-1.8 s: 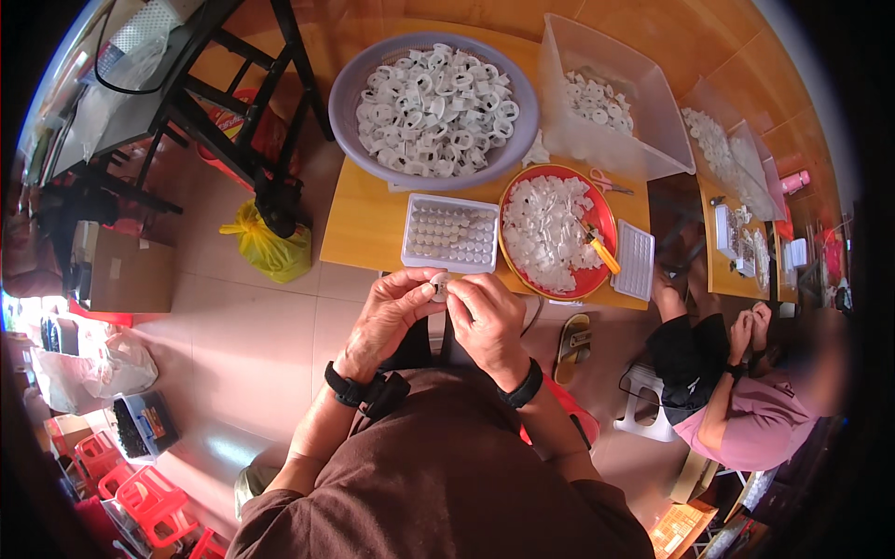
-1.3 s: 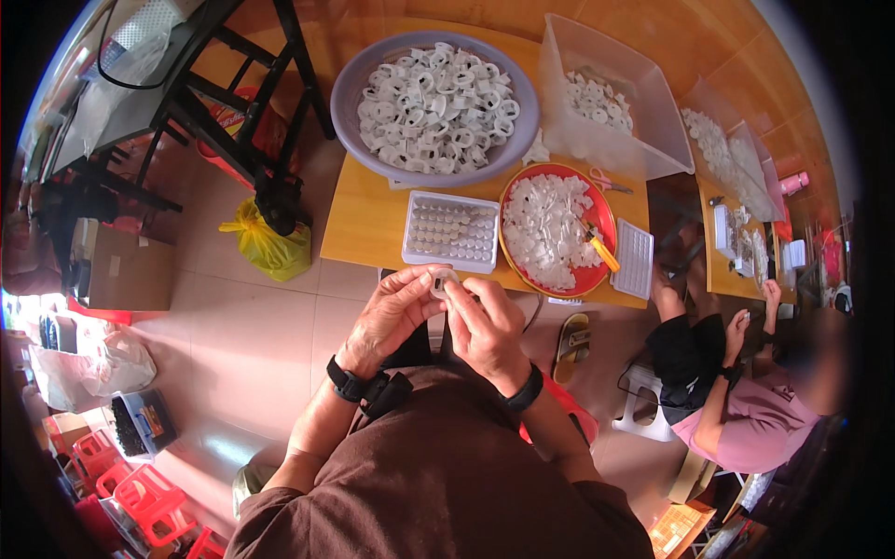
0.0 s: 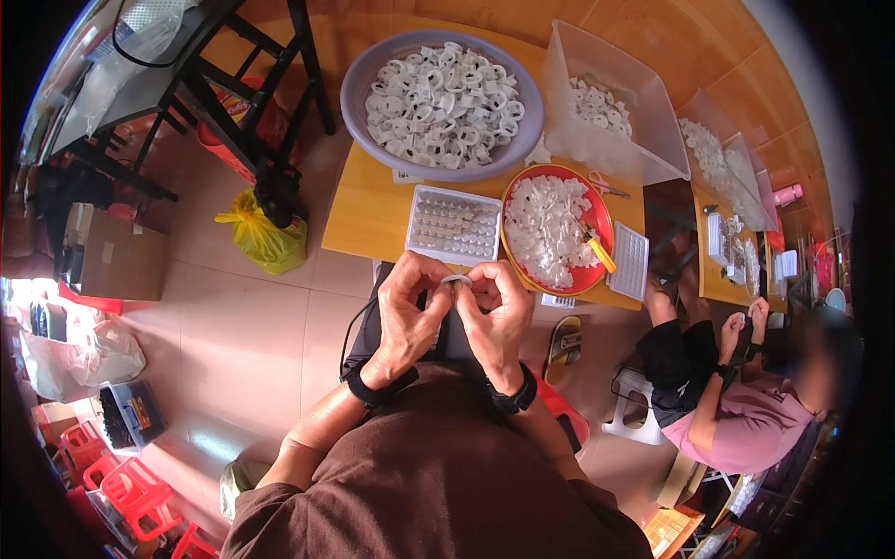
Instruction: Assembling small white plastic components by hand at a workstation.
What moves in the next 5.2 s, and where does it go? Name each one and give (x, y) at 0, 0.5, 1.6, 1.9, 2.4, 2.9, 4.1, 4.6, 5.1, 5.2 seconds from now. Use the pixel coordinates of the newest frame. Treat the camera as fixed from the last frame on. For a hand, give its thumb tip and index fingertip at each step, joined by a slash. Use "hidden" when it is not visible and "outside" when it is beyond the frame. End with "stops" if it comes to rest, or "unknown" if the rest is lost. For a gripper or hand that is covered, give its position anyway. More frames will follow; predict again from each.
small round white plastic housing: (456, 281) (477, 307) (470, 307) (470, 289) (463, 286) (455, 288) (466, 294) (459, 286) stops
left hand: (447, 285)/(445, 278) (451, 313)/(459, 307) (448, 314)/(443, 309) (455, 301)/(450, 292) (456, 291)/(450, 280) (452, 291)/(448, 281) (451, 301)/(458, 283) stops
right hand: (459, 284)/(469, 278) (479, 313)/(493, 309) (466, 317)/(485, 309) (472, 298)/(484, 292) (472, 293)/(477, 281) (466, 298)/(470, 282) (466, 300)/(475, 282) (460, 294)/(466, 278) (466, 293)/(471, 280) (467, 292)/(471, 280)

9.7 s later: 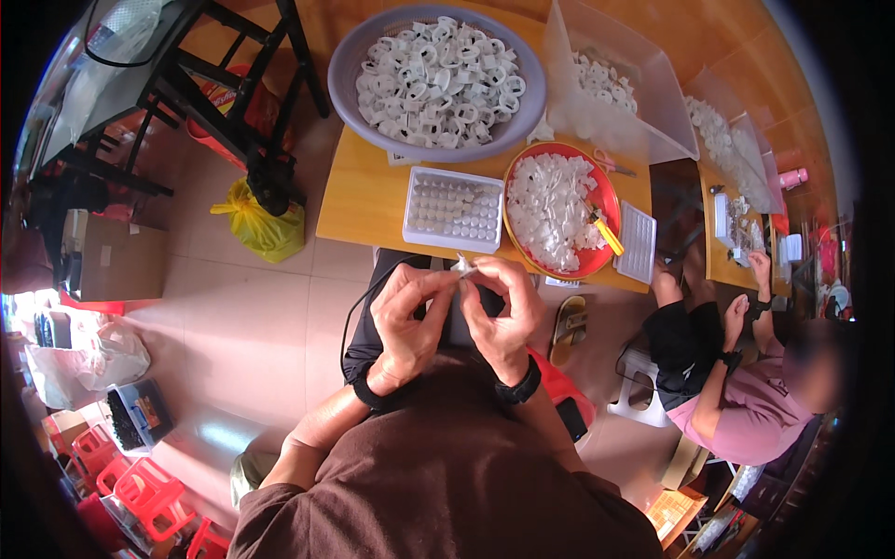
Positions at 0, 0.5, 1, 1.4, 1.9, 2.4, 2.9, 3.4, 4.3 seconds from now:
small round white plastic housing: (463, 268) (462, 273) (453, 274) (443, 277) (446, 281) (454, 285) (434, 272) (413, 265) (432, 266)
left hand: (449, 286)/(451, 268) (450, 282)/(443, 270) (447, 278)/(445, 266) (437, 275)/(437, 269) (434, 273)/(436, 271) (439, 271)/(461, 267) (418, 264)/(438, 255) (396, 256)/(418, 247) (419, 255)/(438, 245)
right hand: (464, 283)/(481, 266) (465, 283)/(474, 264) (464, 281)/(472, 263) (457, 285)/(458, 264) (452, 287)/(457, 269) (463, 284)/(469, 270) (560, 255)/(563, 249) (471, 214)/(474, 207) (452, 265)/(451, 255)

